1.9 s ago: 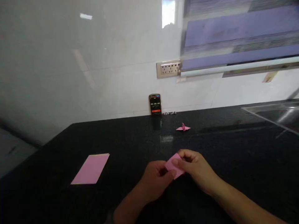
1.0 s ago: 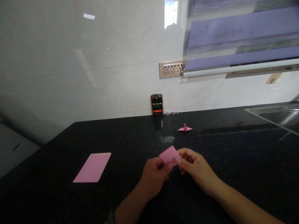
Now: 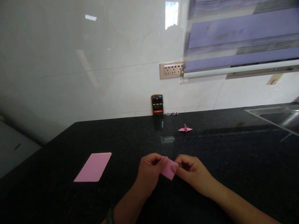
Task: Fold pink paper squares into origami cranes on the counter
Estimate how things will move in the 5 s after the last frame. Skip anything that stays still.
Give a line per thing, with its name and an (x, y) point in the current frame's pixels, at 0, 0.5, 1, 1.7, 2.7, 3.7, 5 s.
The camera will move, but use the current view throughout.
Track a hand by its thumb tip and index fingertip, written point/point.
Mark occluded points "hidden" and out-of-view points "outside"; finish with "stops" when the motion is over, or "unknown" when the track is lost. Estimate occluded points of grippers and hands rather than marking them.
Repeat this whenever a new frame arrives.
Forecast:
partly folded pink paper: (169, 168) (166, 164) (166, 159) (168, 159) (167, 158) (167, 164) (166, 166)
left hand: (167, 158)/(167, 164) (162, 153)/(164, 159) (163, 154)/(168, 156) (165, 156)/(170, 155) (165, 155)/(169, 153) (162, 155)/(169, 158) (162, 156)/(166, 161)
right hand: (172, 168)/(176, 173) (170, 167)/(173, 175) (173, 162)/(178, 161) (175, 161)/(177, 160) (177, 160)/(176, 160) (178, 165)/(169, 157) (175, 170)/(165, 165)

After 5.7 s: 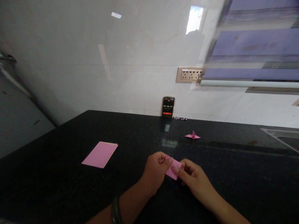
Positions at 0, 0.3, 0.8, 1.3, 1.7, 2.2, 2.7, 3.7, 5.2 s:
partly folded pink paper: (173, 168) (173, 169) (172, 171) (173, 171) (178, 165) (175, 163) (174, 161) (177, 164) (178, 163)
left hand: (173, 159)/(173, 163) (174, 160)/(173, 164) (178, 166)/(174, 169) (172, 156)/(172, 166) (175, 160)/(174, 167) (175, 161)/(179, 166) (174, 158)/(177, 163) (178, 163)/(180, 167) (179, 164)/(181, 165)
right hand: (176, 168)/(180, 175) (176, 168)/(180, 178) (175, 172)/(179, 179) (176, 171)/(181, 179) (182, 162)/(182, 170) (186, 162)/(181, 154) (184, 165)/(182, 157) (183, 166)/(180, 168) (184, 163)/(182, 164)

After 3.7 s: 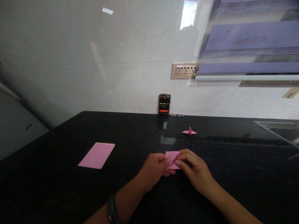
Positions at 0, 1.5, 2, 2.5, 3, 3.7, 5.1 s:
left hand: (173, 159)/(176, 163) (175, 160)/(177, 161) (176, 164)/(179, 164) (178, 170)/(177, 167) (177, 162)/(176, 171) (178, 164)/(177, 170) (174, 160)/(175, 169)
right hand: (179, 161)/(176, 164) (179, 159)/(178, 159) (178, 160)/(178, 163) (180, 157)/(182, 164) (180, 158)/(182, 165) (179, 159)/(182, 166) (177, 162)/(181, 169)

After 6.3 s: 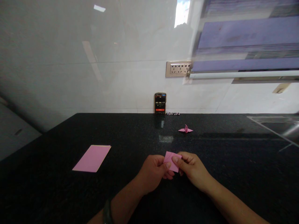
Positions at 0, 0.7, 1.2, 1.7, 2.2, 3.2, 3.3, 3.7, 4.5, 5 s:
partly folded pink paper: (172, 161) (170, 156) (169, 160) (167, 160) (166, 164) (165, 170) (164, 169) (164, 168) (165, 169) (167, 167)
left hand: (172, 162)/(175, 170) (166, 155)/(166, 156) (166, 154)/(170, 155) (163, 153)/(169, 156) (163, 153)/(168, 159) (166, 157)/(166, 162) (165, 156)/(166, 161) (166, 156)/(165, 161) (168, 158)/(166, 161) (166, 154)/(168, 162)
right hand: (173, 158)/(175, 167) (177, 161)/(173, 148) (170, 162)/(170, 164) (172, 162)/(169, 153) (175, 167)/(164, 159) (173, 173)/(164, 174) (172, 168)/(165, 166) (168, 166)/(171, 171) (168, 166)/(174, 172) (170, 165)/(174, 171)

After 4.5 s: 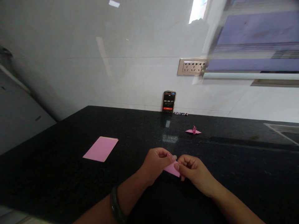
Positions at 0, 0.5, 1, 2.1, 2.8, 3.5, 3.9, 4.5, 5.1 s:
partly folded pink paper: (172, 167) (174, 166) (176, 170) (174, 162) (180, 165) (175, 156) stops
left hand: (176, 157)/(173, 159) (174, 153)/(176, 160) (177, 159)/(177, 164) (173, 154)/(175, 158) (179, 162)/(179, 168) (174, 154)/(175, 159) (174, 154)/(177, 160) stops
right hand: (175, 165)/(180, 172) (177, 164)/(181, 170) (177, 163)/(182, 173) (177, 160)/(178, 166) (181, 158)/(181, 164) (184, 163)/(176, 160) (182, 160)/(178, 160) (182, 158)/(179, 162) (182, 157)/(180, 161)

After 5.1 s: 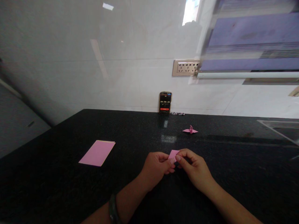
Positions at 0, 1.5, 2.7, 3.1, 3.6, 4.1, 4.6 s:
partly folded pink paper: (173, 157) (172, 157) (172, 163) (171, 162) (170, 163) (173, 160) (173, 160)
left hand: (176, 159)/(176, 162) (176, 160)/(175, 163) (173, 159)/(172, 149) (173, 155)/(174, 160) (171, 153)/(172, 162) (174, 159)/(173, 165) (172, 158)/(173, 164)
right hand: (179, 157)/(177, 161) (176, 157)/(175, 162) (172, 165)/(175, 172) (171, 164)/(172, 170) (170, 166)/(174, 173) (173, 162)/(175, 169) (176, 159)/(176, 170)

